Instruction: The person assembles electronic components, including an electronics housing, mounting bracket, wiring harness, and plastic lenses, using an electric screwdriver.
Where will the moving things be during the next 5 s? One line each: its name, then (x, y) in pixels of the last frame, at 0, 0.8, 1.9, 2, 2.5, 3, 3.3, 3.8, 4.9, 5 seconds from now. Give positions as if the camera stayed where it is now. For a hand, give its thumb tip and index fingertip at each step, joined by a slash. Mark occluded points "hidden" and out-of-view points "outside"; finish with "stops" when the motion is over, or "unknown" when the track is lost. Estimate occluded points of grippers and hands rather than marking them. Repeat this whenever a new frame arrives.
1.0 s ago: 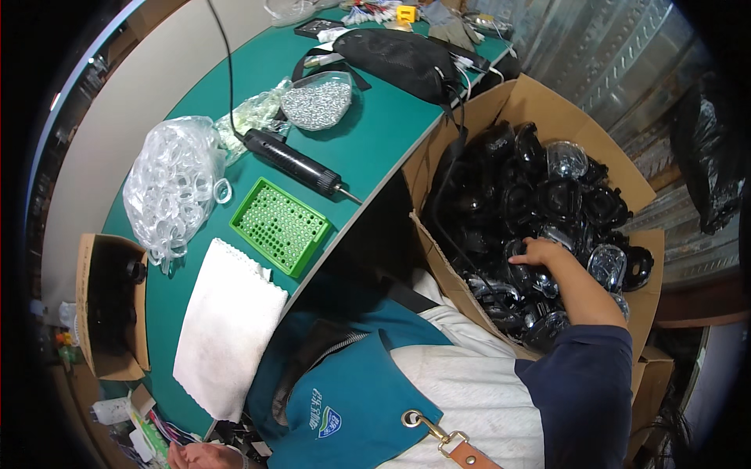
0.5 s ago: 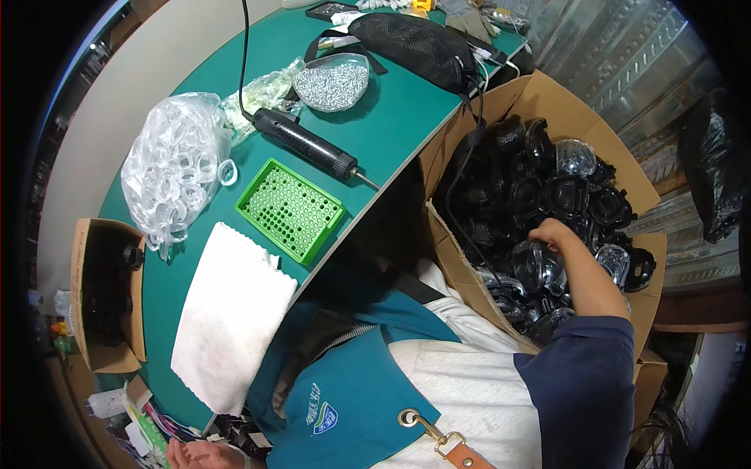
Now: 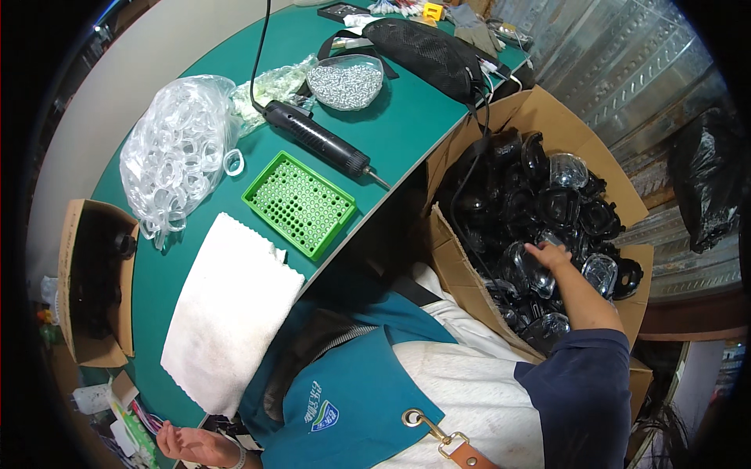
black plastic housing: (529, 270) (504, 249) (195, 348) (166, 377) (188, 379) (195, 376) (174, 396) stops
black plastic housing: (552, 246) (542, 242) (132, 357) (169, 372) (201, 346) (219, 286) (218, 306) stops
clear plastic lens: (233, 162) (233, 162) (233, 162) (233, 162) (233, 162) (233, 162) (233, 162) hidden (230, 296) (229, 296)
left hand: (181, 436)/(164, 424) (196, 436)/(178, 429) (216, 468)/(171, 315) (175, 427)/(163, 323) (190, 391)/(168, 368) (198, 394)/(170, 378) (178, 404)/(135, 394) (180, 215)/(179, 208) (155, 382)/(157, 385) (153, 384)/(157, 383)
right hand: (522, 249)/(538, 248) (498, 250)/(502, 243) (220, 382)/(200, 362) (182, 387)/(167, 372) (204, 314)/(182, 292) (260, 276)/(253, 227) (256, 221)/(233, 185) (247, 165)/(257, 150) (241, 308)/(218, 291) (241, 307)/(217, 291)

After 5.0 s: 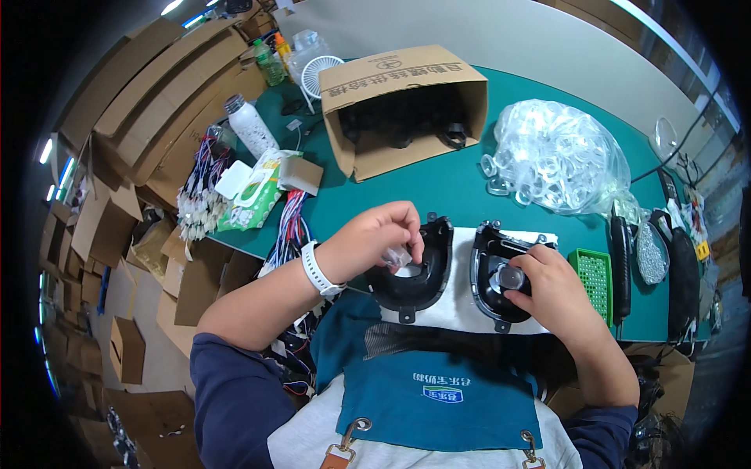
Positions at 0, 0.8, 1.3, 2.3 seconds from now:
black plastic housing: (412, 270) (412, 270) (412, 270) (402, 256)
left hand: (410, 240)/(409, 242) (398, 270)/(398, 236) (405, 280)/(405, 249) (394, 309)/(401, 297)
right hand: (512, 293)/(514, 267) (513, 303)/(518, 272) (518, 304)/(522, 277) (484, 329)/(478, 310)

